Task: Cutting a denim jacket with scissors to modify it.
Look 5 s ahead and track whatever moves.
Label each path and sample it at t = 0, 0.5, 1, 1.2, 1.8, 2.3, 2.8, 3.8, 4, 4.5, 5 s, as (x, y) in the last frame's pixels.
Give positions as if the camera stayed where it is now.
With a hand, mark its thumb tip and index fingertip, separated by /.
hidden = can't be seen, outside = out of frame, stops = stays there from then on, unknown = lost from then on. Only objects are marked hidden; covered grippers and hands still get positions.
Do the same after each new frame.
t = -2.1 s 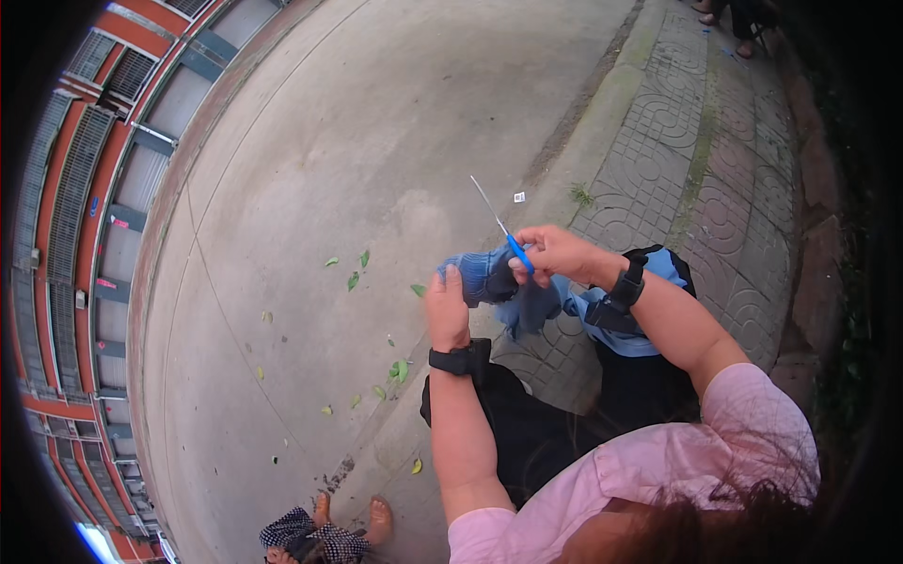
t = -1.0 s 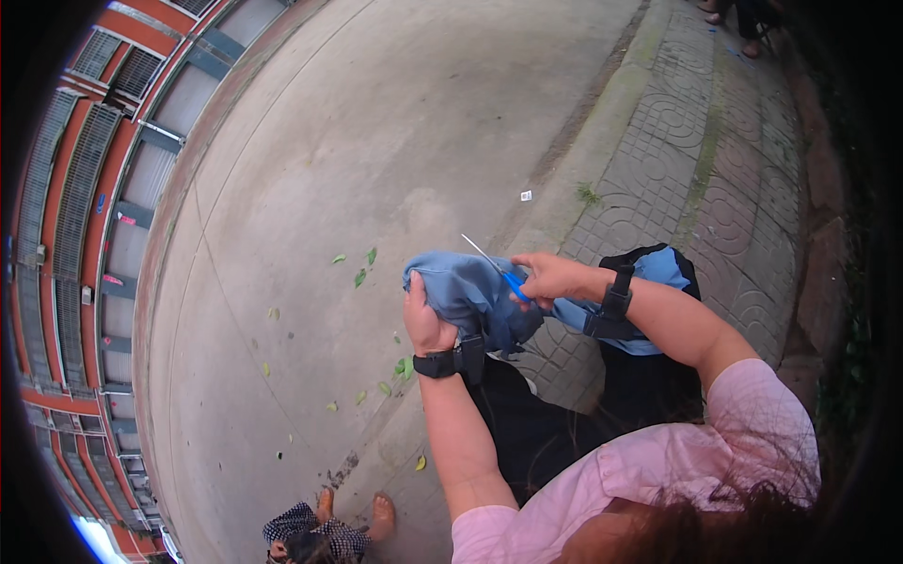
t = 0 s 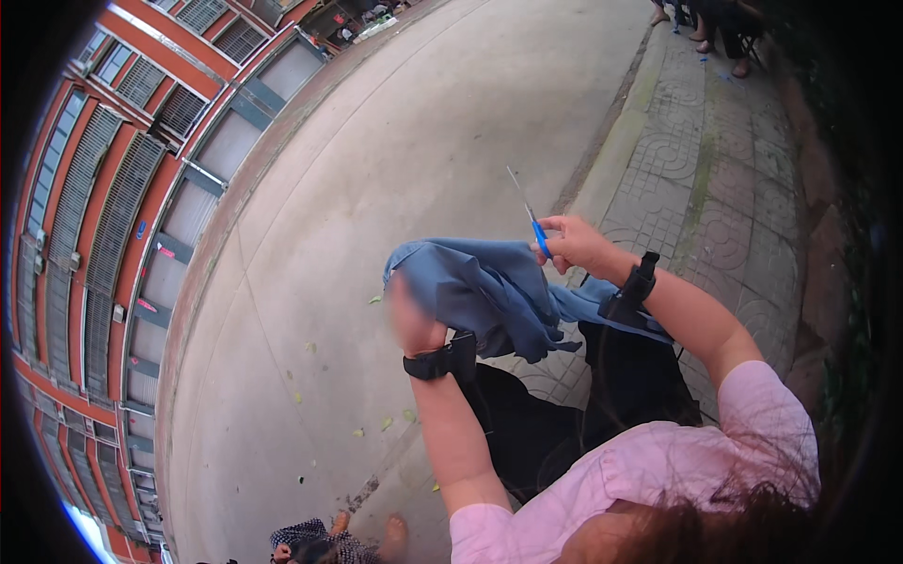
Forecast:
blue denim jacket: (487, 292) (462, 282) (501, 323) (515, 351) (530, 366) (536, 362) (538, 361) (542, 343) (534, 346) stops
blue-handled scissors: (535, 224) (531, 318) (612, 223) (629, 227) (600, 263) (595, 283) (603, 270) (606, 243) (592, 282) (562, 308) (568, 267)
left hand: (389, 275)/(414, 253) (352, 273)/(382, 237) (367, 342)/(392, 320) (395, 388)/(419, 370) (438, 433)/(447, 423) (474, 434)/(478, 431) (463, 437)/(452, 442) (466, 334)/(480, 330) (457, 350)/(471, 342) (506, 362)/(505, 356) (479, 351)/(485, 346)
right hand: (538, 250)/(533, 235) (530, 348)/(532, 298) (615, 251)/(608, 238) (634, 251)/(625, 240) (604, 284)/(601, 265) (602, 306)/(599, 302) (607, 288)/(600, 276) (608, 261)/(603, 261) (598, 299)/(588, 293) (571, 329)/(562, 323) (569, 288)/(567, 286)

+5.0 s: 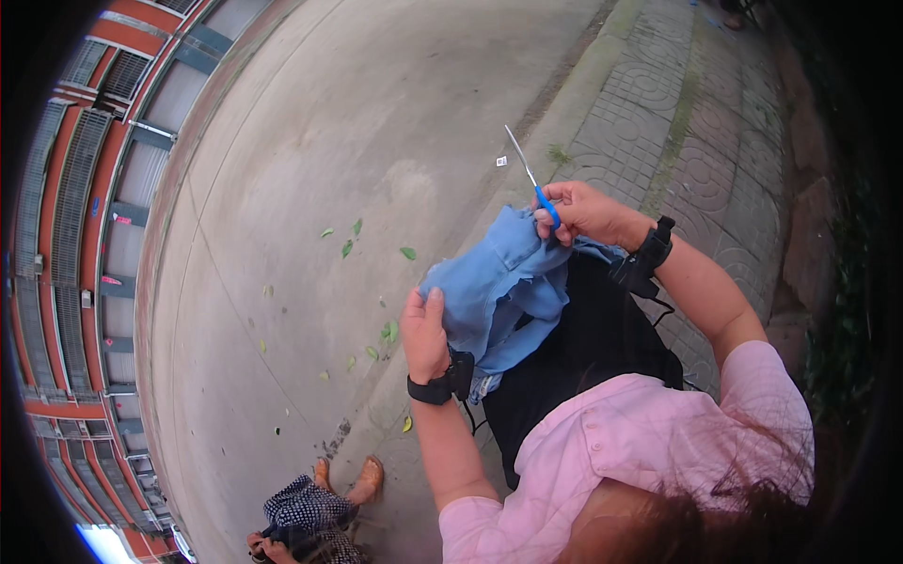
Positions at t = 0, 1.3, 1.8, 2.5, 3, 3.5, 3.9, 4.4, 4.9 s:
blue denim jacket: (501, 289) (502, 289) (512, 288) (488, 284) (482, 273) (484, 279) (484, 282) stops
blue-handled scissors: (538, 190) (546, 167) (527, 161) (473, 156) (460, 151) (470, 159) (468, 162) (468, 165) (458, 183)
left hand: (435, 288)/(442, 282) (428, 264)/(433, 249) (475, 271)/(468, 271) (459, 259)/(463, 255) (454, 255)/(450, 233) (453, 256)/(454, 232) (459, 255)/(455, 234) (461, 257)/(453, 235) (457, 261)/(447, 240)
right hand: (539, 215)/(536, 212) (549, 192)/(545, 185) (531, 193)/(525, 179) (477, 185)/(473, 174) (462, 177)/(460, 170) (469, 183)/(470, 175) (470, 186)/(468, 179) (470, 189)/(469, 182) (467, 204)/(466, 196)

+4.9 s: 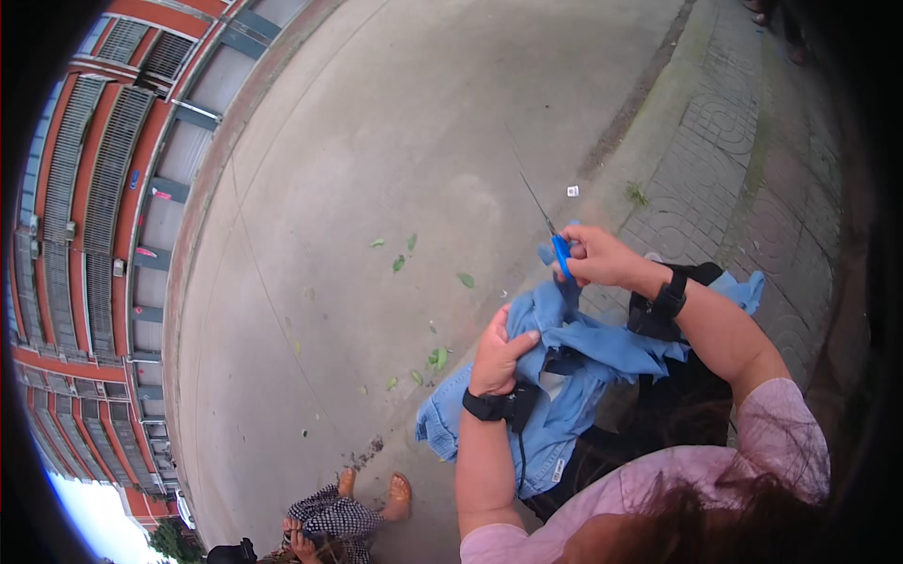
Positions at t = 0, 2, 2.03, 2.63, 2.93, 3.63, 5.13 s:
blue denim jacket: (564, 364) (546, 388) (547, 388) (557, 392) (562, 386) (509, 395) (527, 442)
blue-handled scissors: (556, 237) (498, 316) (500, 315) (492, 317) (487, 319) (598, 373) hidden
left hand: (545, 332)/(534, 300) (507, 309)/(511, 301) (507, 309)/(512, 300) (498, 309)/(506, 303) (488, 307)/(498, 302) (586, 317)/(612, 316) (672, 448)/(662, 398)
right hand: (564, 264)/(562, 253) (536, 313)/(509, 305) (535, 314)/(512, 306) (535, 312)/(536, 307) (542, 319)/(538, 312) (509, 305)/(511, 304) (507, 539)/outside

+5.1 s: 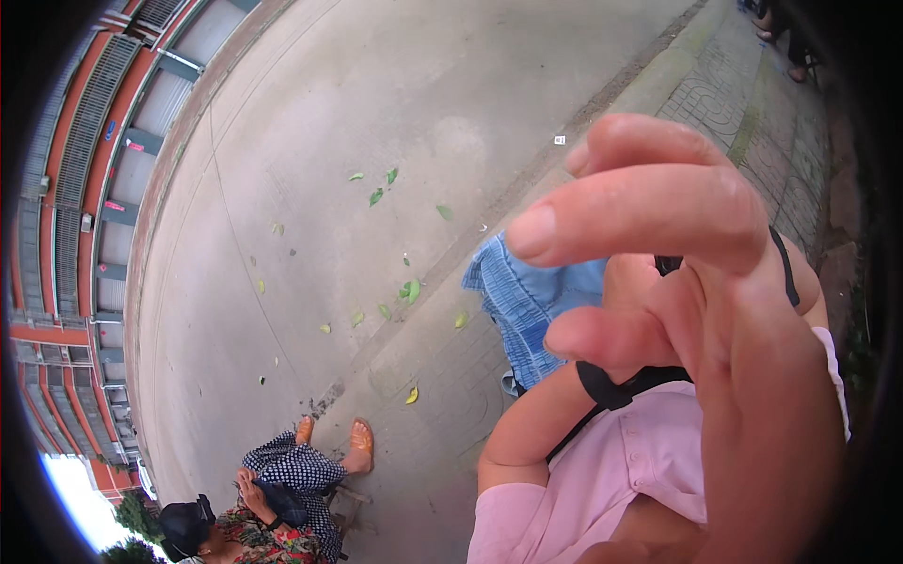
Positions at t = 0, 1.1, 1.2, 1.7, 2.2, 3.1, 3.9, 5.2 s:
blue denim jacket: (543, 296) (591, 302) (582, 303) (566, 312) (576, 313) (616, 286) (588, 277) (595, 282)
blue-handled scissors: hidden (754, 233) (763, 234) hidden hidden (592, 227) (535, 198) (553, 226)
left hand: (703, 274)/(678, 236) (786, 287)/(746, 251) (796, 300)/(755, 257) (770, 359)/(711, 311) (670, 484)/(623, 427) (586, 151)/(597, 172) (504, 172)/(525, 174) (528, 188)/(552, 198)
right hand: (591, 314)/(590, 227) (708, 295)/(729, 202) (680, 300)/(692, 220) (671, 294)/(672, 233) (675, 288)/(665, 231) (514, 95)/(495, 61) (556, 216)/(555, 199) (659, 389)/(658, 393)

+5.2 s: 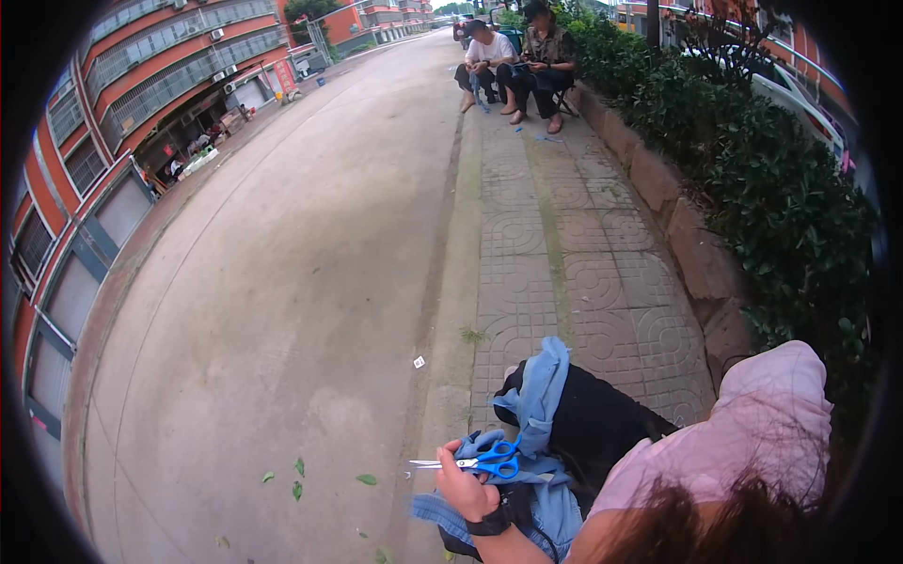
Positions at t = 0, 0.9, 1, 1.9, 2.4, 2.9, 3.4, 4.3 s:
blue denim jacket: (536, 472) (519, 476) (523, 476) (515, 491) (502, 486) (504, 486) (513, 478) (503, 484)
blue-handled scissors: (476, 462) (473, 464) (474, 463) (407, 483) (403, 466) (405, 465) (422, 456) (438, 443)
left hand: (437, 450)/(459, 443) (435, 453)/(455, 447) (438, 449)/(457, 444) (367, 473)/(383, 465) (372, 456)/(387, 450) (374, 457)/(394, 453) (390, 441)/(408, 438) (402, 453)/(378, 437)
right hand: (639, 461)/(641, 463) (638, 478)/(638, 482) (662, 469)/(661, 474) (430, 476)/(409, 470) (434, 470)/(418, 457) (441, 464)/(432, 451) (452, 463)/(431, 451) (459, 454)/(454, 458)

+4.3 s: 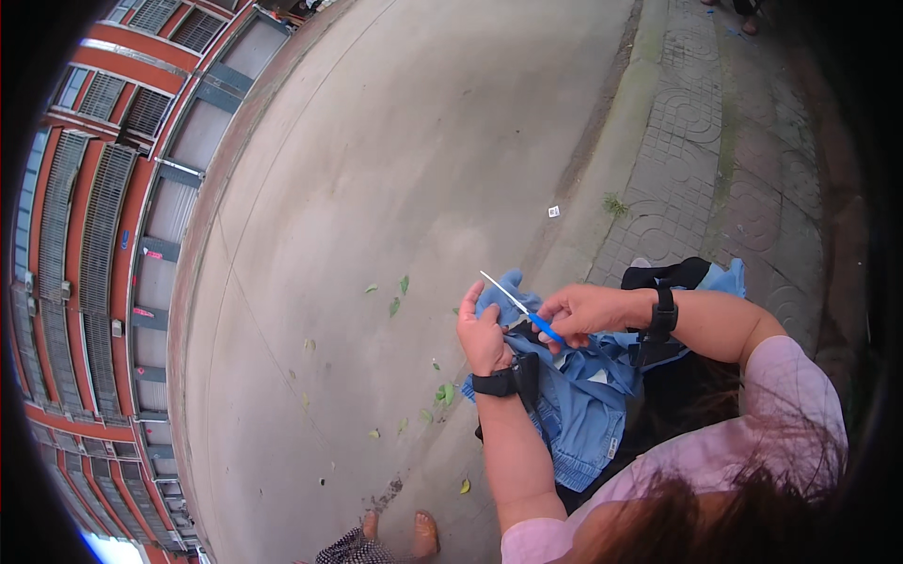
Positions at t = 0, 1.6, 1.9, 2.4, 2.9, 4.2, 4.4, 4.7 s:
blue-handled scissors: (531, 316) (543, 340) (543, 342) (546, 328) (544, 323) (542, 321) (542, 315) (542, 291)
left hand: (496, 307)/(480, 282) (477, 310)/(470, 301) (480, 309)/(472, 301) (482, 308)/(472, 300) (487, 307)/(476, 299) (491, 309)/(479, 299) (490, 309)/(479, 299) (497, 319)/(483, 295)
right hand: (543, 337)/(540, 337) (564, 357)/(553, 359) (566, 362)/(556, 353) (572, 349)/(567, 332) (573, 344)/(571, 326) (567, 342)/(564, 322) (564, 335)/(556, 313) (555, 316)/(548, 310)

